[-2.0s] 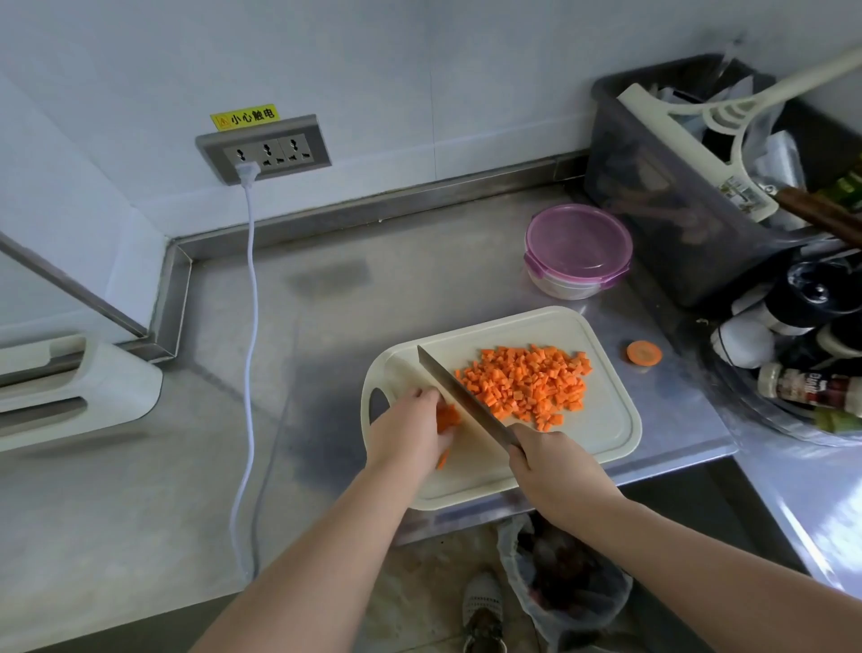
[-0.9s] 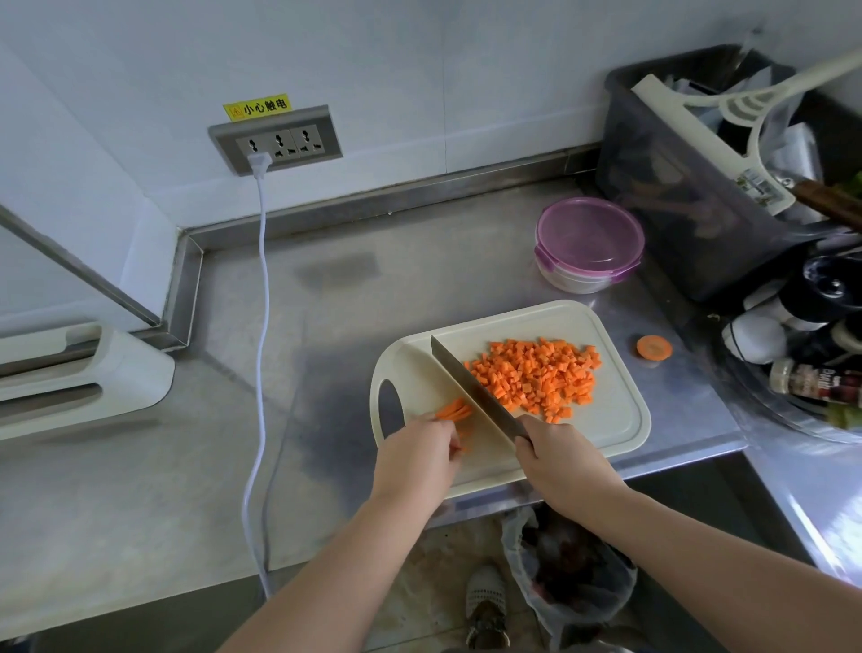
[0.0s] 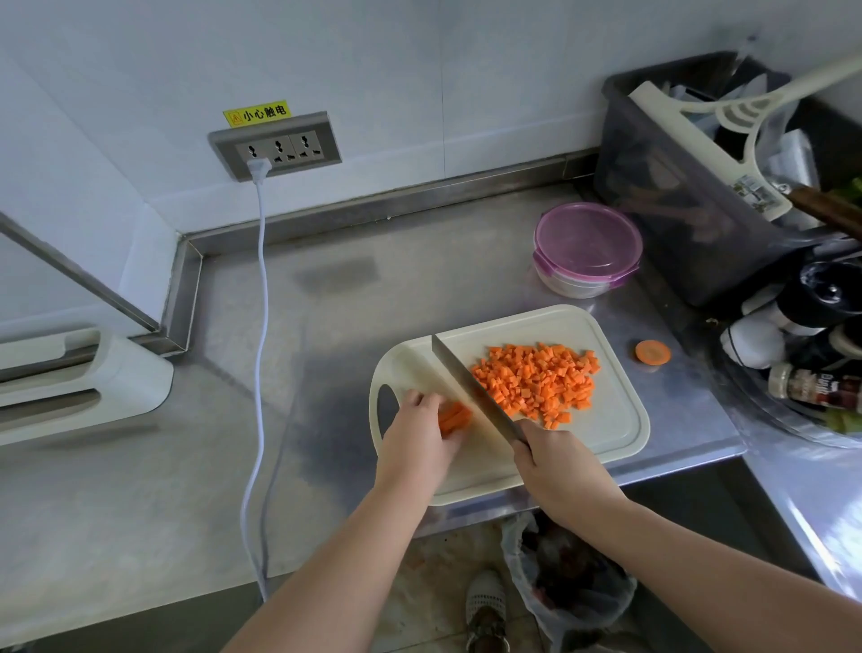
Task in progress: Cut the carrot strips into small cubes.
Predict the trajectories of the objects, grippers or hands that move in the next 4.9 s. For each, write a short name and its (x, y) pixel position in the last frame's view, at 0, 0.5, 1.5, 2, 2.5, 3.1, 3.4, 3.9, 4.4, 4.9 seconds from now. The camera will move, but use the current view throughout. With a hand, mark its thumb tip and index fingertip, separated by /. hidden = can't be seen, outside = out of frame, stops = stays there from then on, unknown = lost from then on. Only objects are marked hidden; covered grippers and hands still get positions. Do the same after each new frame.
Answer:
kitchen knife with black handle: (497, 413) (482, 422) (487, 421) (487, 420) (481, 426) (492, 424) (492, 424) (484, 427) (482, 430) (493, 416)
left hand: (465, 416)/(448, 396) (446, 416)/(445, 400) (452, 421)/(445, 401) (460, 416)/(449, 406) (450, 415)/(446, 401) (455, 426)/(447, 404) (460, 419)/(450, 403) (448, 418)/(446, 405) (449, 418)/(447, 406) (461, 416)/(451, 402)
right hand: (515, 433)/(510, 442) (508, 446)/(496, 437) (511, 443)/(502, 440) (507, 438)/(498, 432) (509, 452)/(495, 438) (513, 445)/(504, 433) (509, 445)/(500, 442) (509, 449)/(496, 436) (519, 461)/(500, 440) (514, 435)/(517, 457)

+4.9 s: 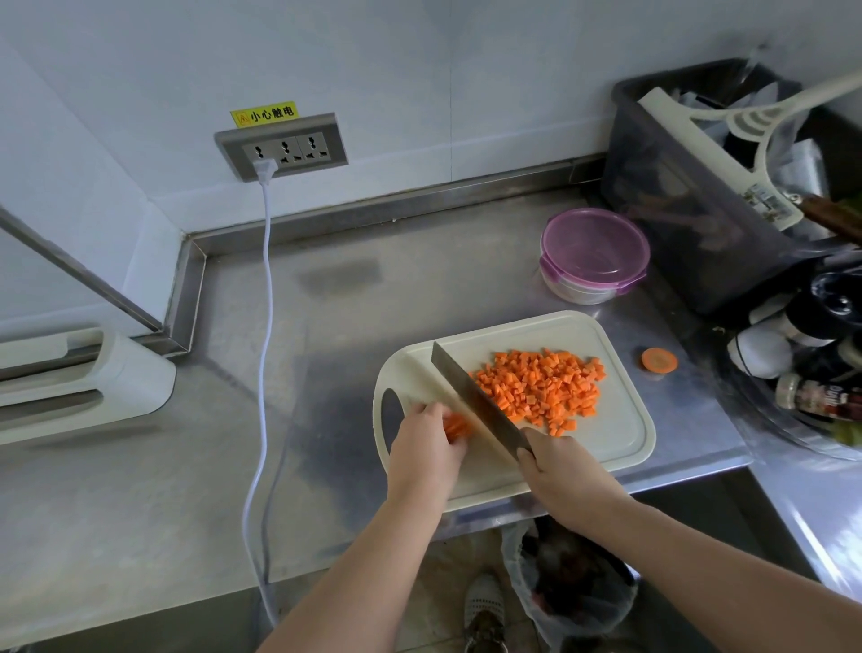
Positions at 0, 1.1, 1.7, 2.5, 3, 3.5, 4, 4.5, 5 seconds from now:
kitchen knife with black handle: (498, 423) (487, 434) (484, 437) (475, 443) (471, 448) (474, 441) (524, 397) (564, 388) (575, 406)
left hand: (465, 422)/(455, 407) (452, 424)/(444, 419) (453, 426)/(452, 411) (446, 426)/(438, 418) (441, 424)/(434, 422) (448, 423)/(439, 419) (479, 400)/(482, 394) (496, 409)/(506, 348) (488, 378)/(528, 381)
right hand: (519, 442)/(521, 464) (507, 454)/(503, 462) (502, 459)/(494, 457) (497, 468)/(490, 464) (499, 482)/(487, 463) (501, 469)/(493, 463) (541, 416)/(551, 436) (574, 406)/(580, 424) (599, 454)/(588, 419)

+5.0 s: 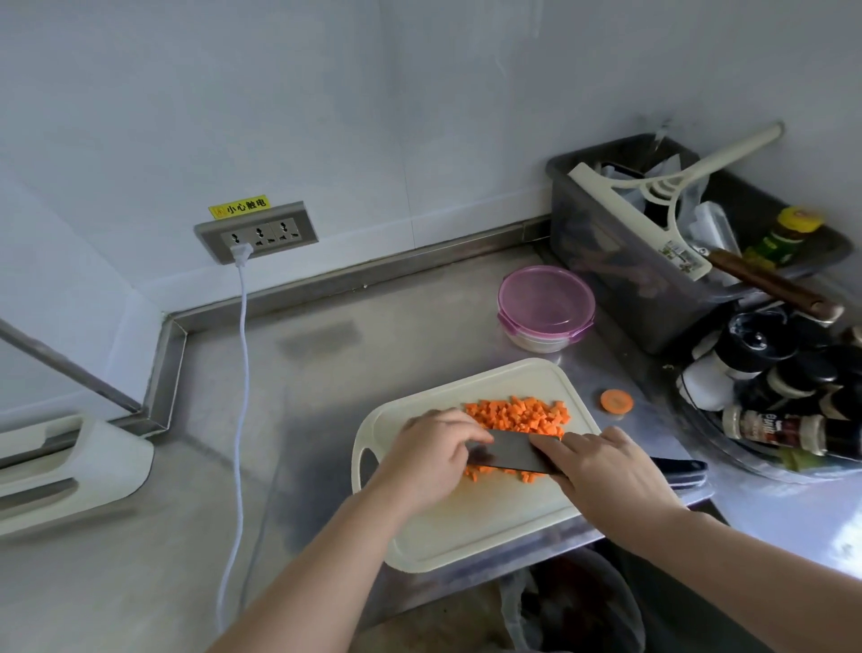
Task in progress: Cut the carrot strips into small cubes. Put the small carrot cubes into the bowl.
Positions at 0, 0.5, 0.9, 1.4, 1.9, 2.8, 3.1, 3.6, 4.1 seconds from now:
kitchen knife with black handle: (539, 454) (645, 414) (661, 398) (642, 411) (628, 412) stops
pile of diced carrot: (515, 428) (523, 433) (485, 445) stops
clear round plastic bowl: (543, 327) (543, 327) (543, 327) (543, 327) (543, 327) (531, 319) (456, 324) (471, 313) (472, 321)
purple clip-on lid: (547, 302) (547, 302) (547, 302) (547, 302) (547, 302) (533, 297) (454, 306) (469, 291) (472, 314)
left hand: (453, 434)/(491, 434) (489, 439)/(510, 424) (590, 425)/(608, 386) (609, 410)/(613, 383) (428, 427)/(427, 407) (393, 470)/(391, 444) (409, 373)/(413, 380) (442, 323)/(448, 340) (388, 266)/(408, 296)
right hand: (566, 500)/(551, 465) (664, 450)/(655, 435) (663, 442)/(669, 421) (648, 440)/(649, 408) (608, 446)/(595, 440) (537, 320)/(542, 332) (483, 329)/(490, 337) (506, 315)/(506, 315) (527, 309)/(515, 299)

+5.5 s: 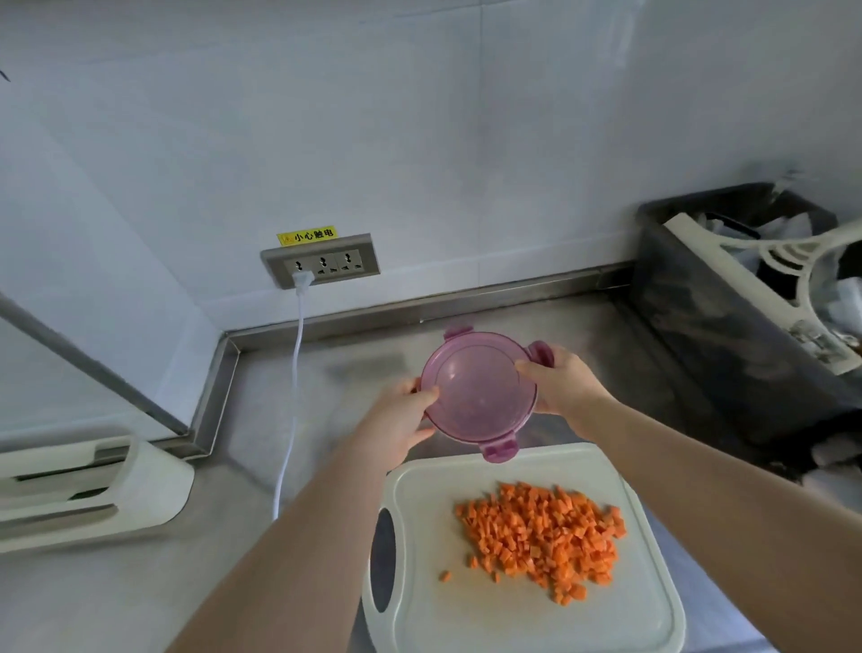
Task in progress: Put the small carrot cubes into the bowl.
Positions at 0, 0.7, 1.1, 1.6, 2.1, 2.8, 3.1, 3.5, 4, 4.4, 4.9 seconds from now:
pile of diced carrot: (543, 537) (543, 537) (543, 537) (543, 537) (542, 554) (542, 406) (464, 361) (402, 355) (412, 367) (464, 403) (478, 408)
cream plastic cutting board: (520, 559) (520, 559) (520, 559) (520, 559) (521, 582) (500, 426) (435, 378) (376, 369) (385, 372) (438, 400) (448, 396)
clear round plastic bowl: (480, 393) (494, 402) (494, 402) (494, 402) (494, 402) (499, 411) (502, 415) (505, 420) (513, 480) (526, 551) (526, 551)
purple clip-on lid: (478, 386) (517, 298) (577, 368) (607, 396) stops
left hand: (438, 394)/(439, 386) (415, 363)/(415, 346) (478, 448)/(494, 412) (422, 486)/(424, 449) (399, 583)/(397, 587) (377, 510)/(391, 501) (444, 472)/(447, 452) (381, 445)/(376, 415) (371, 459)/(371, 428) (408, 488)/(412, 458) (418, 483)/(424, 453)
right hand: (515, 363)/(518, 367) (555, 284)/(556, 287) (587, 388)/(592, 383) (612, 503)/(617, 479) (657, 556)/(659, 562) (657, 451)/(644, 438) (566, 406)/(555, 392) (527, 422)/(508, 416) (557, 514)/(531, 514) (580, 518)/(555, 497) (545, 463)/(503, 425)

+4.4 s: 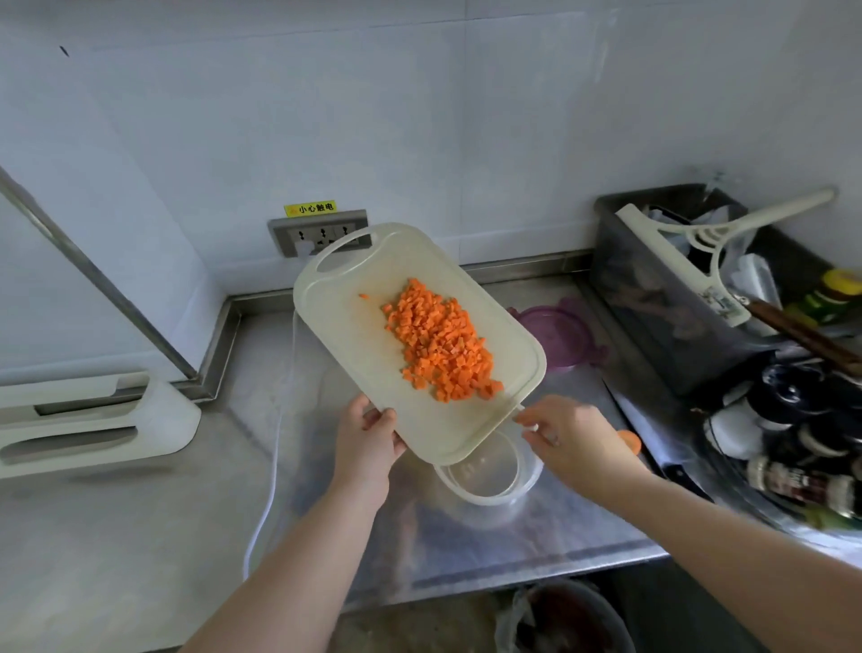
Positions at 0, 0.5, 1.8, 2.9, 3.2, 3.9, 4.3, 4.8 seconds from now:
pile of diced carrot: (440, 343) (452, 352) (445, 376) (447, 349) (479, 453) stops
cream plastic cutting board: (419, 342) (428, 342) (418, 336) (425, 329) (433, 323) stops
left hand: (392, 411)/(396, 385) (400, 410)/(406, 384) (403, 410)/(404, 387) (412, 402)/(410, 377) (421, 403)/(421, 382) (419, 400)/(415, 376) (423, 398)/(423, 375) (417, 398)/(415, 374)
right hand: (528, 430)/(511, 416) (505, 395)/(473, 368) (514, 425)/(473, 405) (477, 471)/(460, 438) (424, 316)/(412, 278) (498, 465)/(483, 436) (475, 328)/(472, 296) (501, 433)/(493, 422)

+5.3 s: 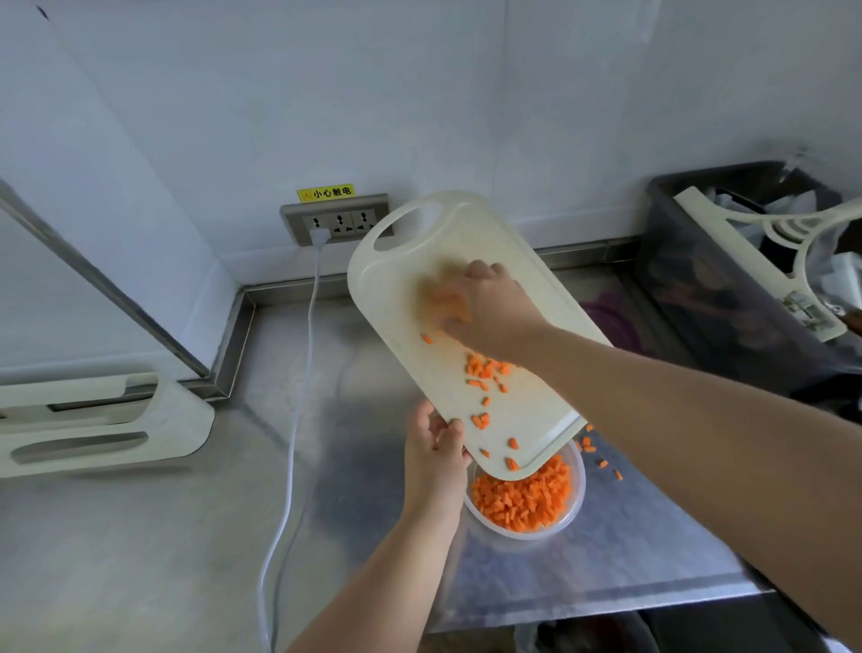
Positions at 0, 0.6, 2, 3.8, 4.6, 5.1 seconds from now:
pile of diced carrot: (523, 497) (523, 497) (523, 497) (545, 474) (497, 425) (532, 524)
cream plastic cutting board: (471, 333) (456, 333) (448, 330) (406, 471) stops
clear round plastic bowl: (524, 490) (524, 490) (524, 490) (537, 450) (484, 409) (527, 504)
purple clip-on lid: (613, 327) (613, 327) (613, 327) (613, 327) (596, 338) (582, 420)
left hand: (459, 420)/(453, 393) (444, 414)/(444, 392) (435, 410)/(434, 386) (455, 488)/(448, 486) (456, 429)/(448, 400) (493, 495)/(480, 474)
right hand: (440, 312)/(435, 286) (507, 429)/(495, 422) (522, 469)/(511, 464) (592, 458)/(575, 465) (581, 395)/(565, 375) (642, 373)/(643, 352)

